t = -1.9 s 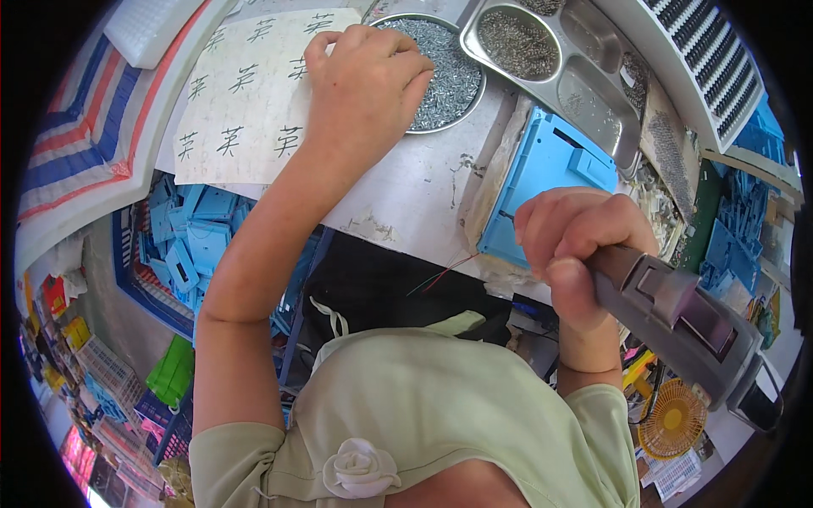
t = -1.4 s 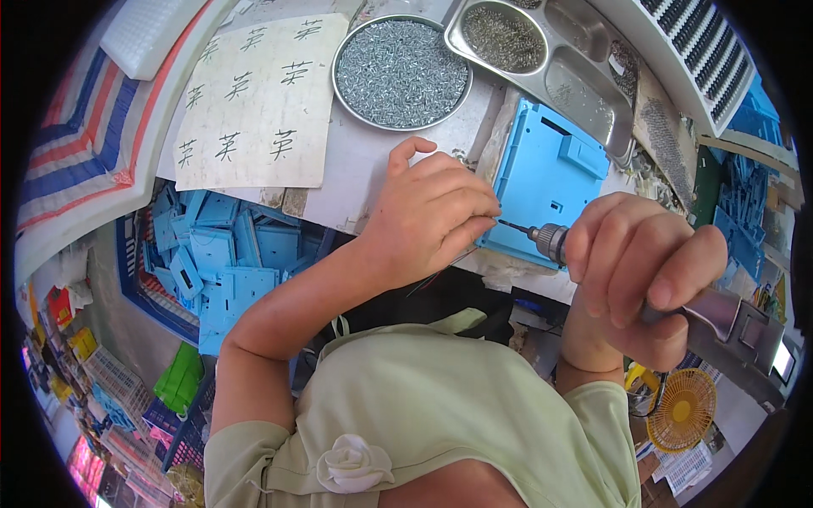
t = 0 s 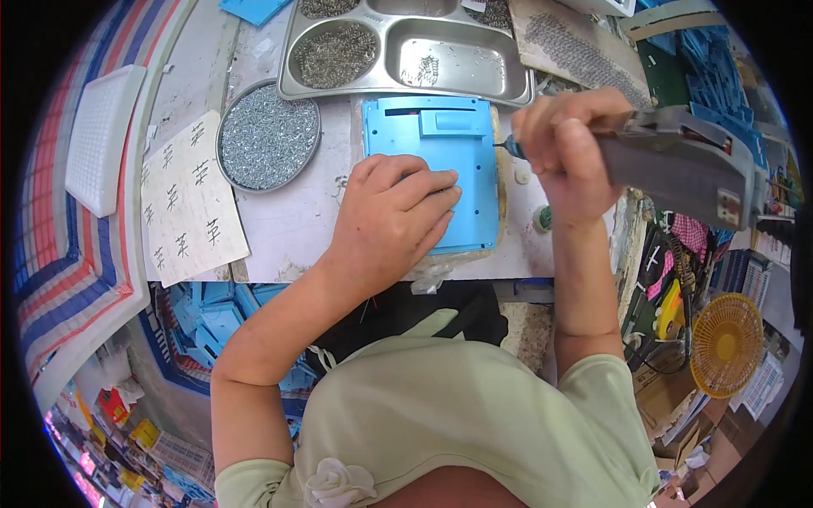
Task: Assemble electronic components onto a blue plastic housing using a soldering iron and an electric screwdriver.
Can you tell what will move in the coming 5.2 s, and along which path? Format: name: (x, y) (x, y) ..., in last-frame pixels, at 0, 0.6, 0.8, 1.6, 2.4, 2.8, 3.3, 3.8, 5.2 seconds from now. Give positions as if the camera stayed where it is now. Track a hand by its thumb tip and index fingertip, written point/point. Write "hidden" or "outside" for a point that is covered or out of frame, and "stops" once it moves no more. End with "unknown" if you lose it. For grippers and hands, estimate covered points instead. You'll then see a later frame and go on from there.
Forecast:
gray electric screwdriver: (654, 159) (713, 225) (736, 220) (703, 159) outside stops
closed blue plastic housing: (434, 168) (441, 194) (220, 285) hidden hidden hidden hidden hidden hidden
open blue housing with circuit board: hidden hidden hidden hidden hidden (361, 163) (429, 183) stops
left hand: (440, 216)/(454, 195) (453, 138)/(445, 103) (210, 289)/(171, 281) outside unknown
right hand: (575, 127)/(567, 122) (709, 243)/(697, 202) (738, 249)/(731, 212) (674, 128)/(659, 96) (683, 197)/(739, 154) (462, 149)/(394, 140) (522, 181)/(529, 146) (475, 388)/(453, 370) outside

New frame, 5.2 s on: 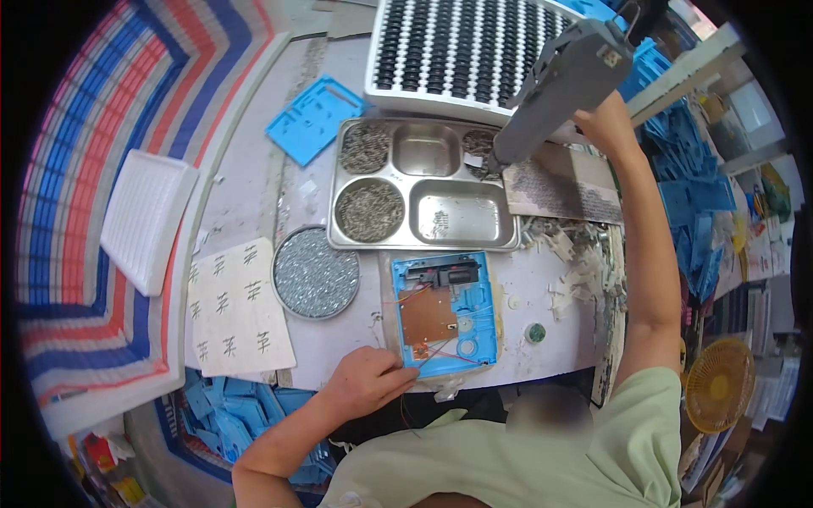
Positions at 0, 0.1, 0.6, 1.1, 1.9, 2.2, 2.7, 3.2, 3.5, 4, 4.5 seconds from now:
white plastic button: hidden hidden hidden hidden hidden (592, 267) (569, 308) (503, 358) (519, 360) (544, 350) (488, 322)
small metal spring: hidden hidden hidden hidden hidden hidden (471, 233) (474, 356) (490, 367) (518, 352) hidden
left hand: (410, 383)/(414, 372) (407, 388)/(411, 378) (403, 382)/(408, 370) (401, 382)/(410, 370) (404, 379)/(412, 363) (434, 214)/(434, 212) (465, 244)/(473, 229) (459, 360)/(474, 354) (472, 332)/(472, 324) (470, 317)/(468, 310) (444, 308)/(445, 302)
right hand: (566, 101)/(567, 94) (556, 109)/(556, 93) (570, 105)/(567, 99) (480, 340)/(474, 334) (559, 288)/(561, 275) (579, 266)/(586, 250) (566, 321)/(579, 299) (511, 367)/(514, 347) (517, 369)/(517, 347) (542, 363)/(545, 338) (505, 333)/(503, 316)

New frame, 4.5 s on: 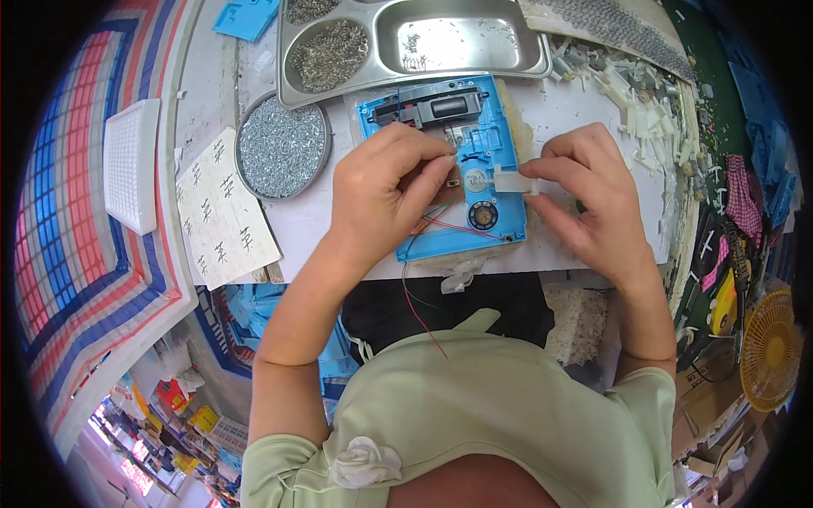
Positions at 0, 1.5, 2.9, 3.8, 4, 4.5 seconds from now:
white plastic button: (512, 182) (492, 180) stops
gray plastic button: hidden (688, 162) (639, 190) (591, 204) (592, 212) (520, 236)
left hand: (445, 161)/(445, 152) (463, 172)/(463, 146) (568, 26)/(565, 16) (484, 261)/(495, 246) (495, 262)/(503, 229) (496, 260)/(498, 218)
right hand: (540, 200)/(534, 172) (675, 162)/(694, 138) (637, 217)/(650, 188) (603, 216)/(589, 185) (589, 239)/(581, 192) (523, 261)/(509, 202)

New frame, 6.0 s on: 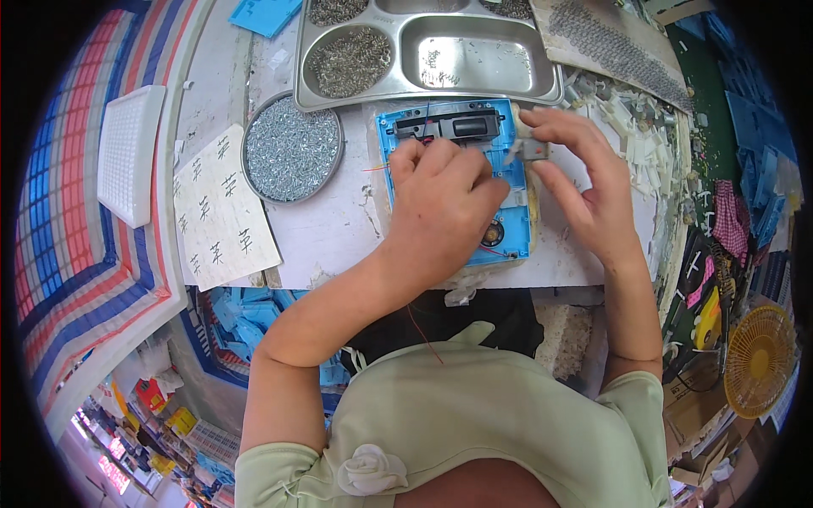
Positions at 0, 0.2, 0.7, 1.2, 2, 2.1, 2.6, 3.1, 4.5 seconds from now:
gray plastic button: (530, 150) (503, 159) (498, 160) hidden hidden hidden hidden hidden (503, 163)
left hand: (492, 204)/(503, 185) (460, 231)/(471, 218) (413, 184)/(411, 168) (437, 199)/(429, 167) (462, 158)/(463, 152) (452, 160)/(451, 154) (483, 188)/(495, 149) (484, 162)/(498, 140) (482, 175)/(489, 166)
right hand: (537, 168)/(536, 135) (516, 171)/(515, 145) (523, 160)/(519, 135) (483, 168)/(463, 153) (494, 154)/(497, 141) (496, 151)/(497, 139) (498, 161)/(499, 147) (506, 164)/(508, 145) (678, 321)/(687, 299)

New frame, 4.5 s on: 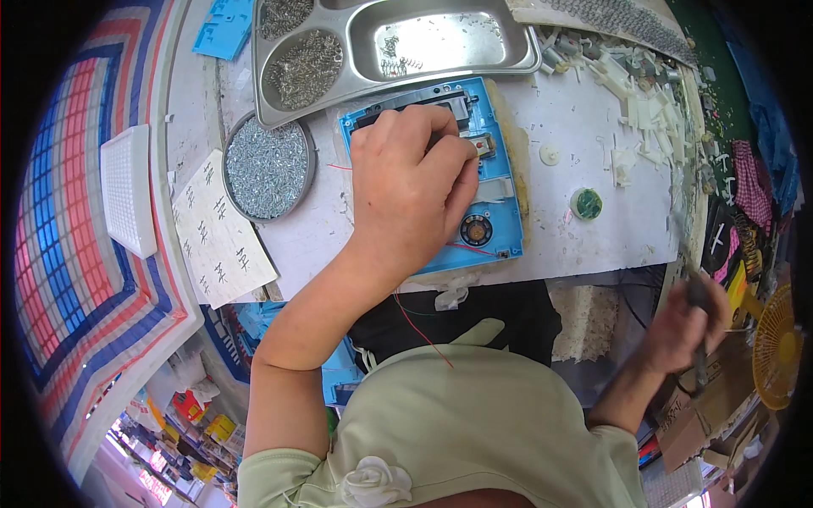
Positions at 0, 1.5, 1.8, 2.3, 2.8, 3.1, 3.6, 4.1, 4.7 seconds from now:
black-handled soldering iron: (699, 302) (569, 235) (582, 235) (592, 232) (580, 217) (573, 212) (564, 208) (575, 213) (596, 213)
left hand: (461, 164)/(465, 154) (458, 169)/(465, 156) (459, 170)/(466, 156) (453, 170)/(465, 154) (459, 154)/(471, 137) (457, 154)/(471, 139) (458, 157)/(467, 144) (463, 159)/(463, 152) (399, 176)/(387, 149)
right hand: (702, 310)/(712, 283) (553, 240)/(560, 224) (568, 251)/(579, 229) (578, 248)/(593, 224) (568, 231)/(582, 205) (558, 223)/(570, 198) (551, 219)/(558, 194) (563, 225)/(572, 198) (583, 221)/(595, 193)

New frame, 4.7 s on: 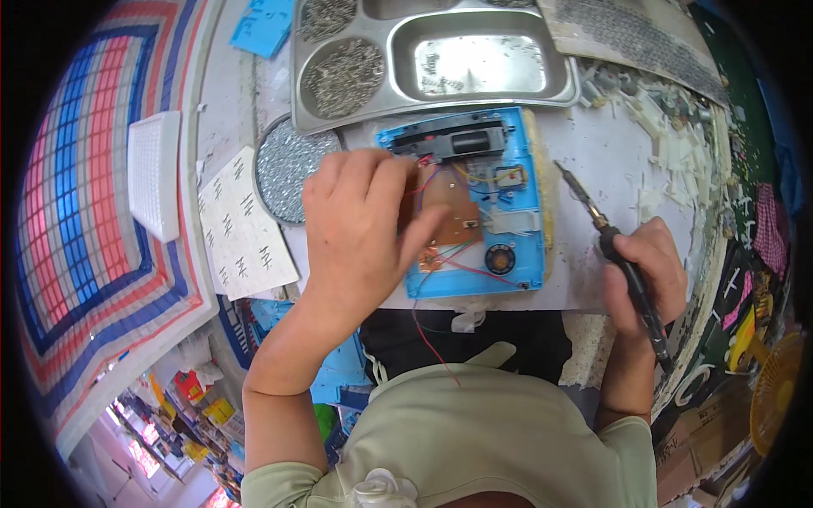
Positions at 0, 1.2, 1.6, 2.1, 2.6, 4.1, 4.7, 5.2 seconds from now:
black-handled soldering iron: (617, 254) (526, 130) (530, 134) (610, 213) (550, 241) (574, 210) (608, 241) (652, 229)
left hand: (430, 197)/(421, 170) (469, 183)/(469, 167) (465, 177)/(463, 171) (453, 175)/(443, 170) (450, 171)/(440, 169) (455, 168)/(439, 168) (448, 168)/(436, 168) (502, 234)/(509, 222)
right hand: (605, 260)/(619, 235) (488, 171)/(493, 92) (493, 172)/(502, 104) (582, 226)/(623, 176) (536, 256)/(551, 223) (562, 227)/(569, 187) (599, 260)/(614, 220) (631, 266)/(662, 212)

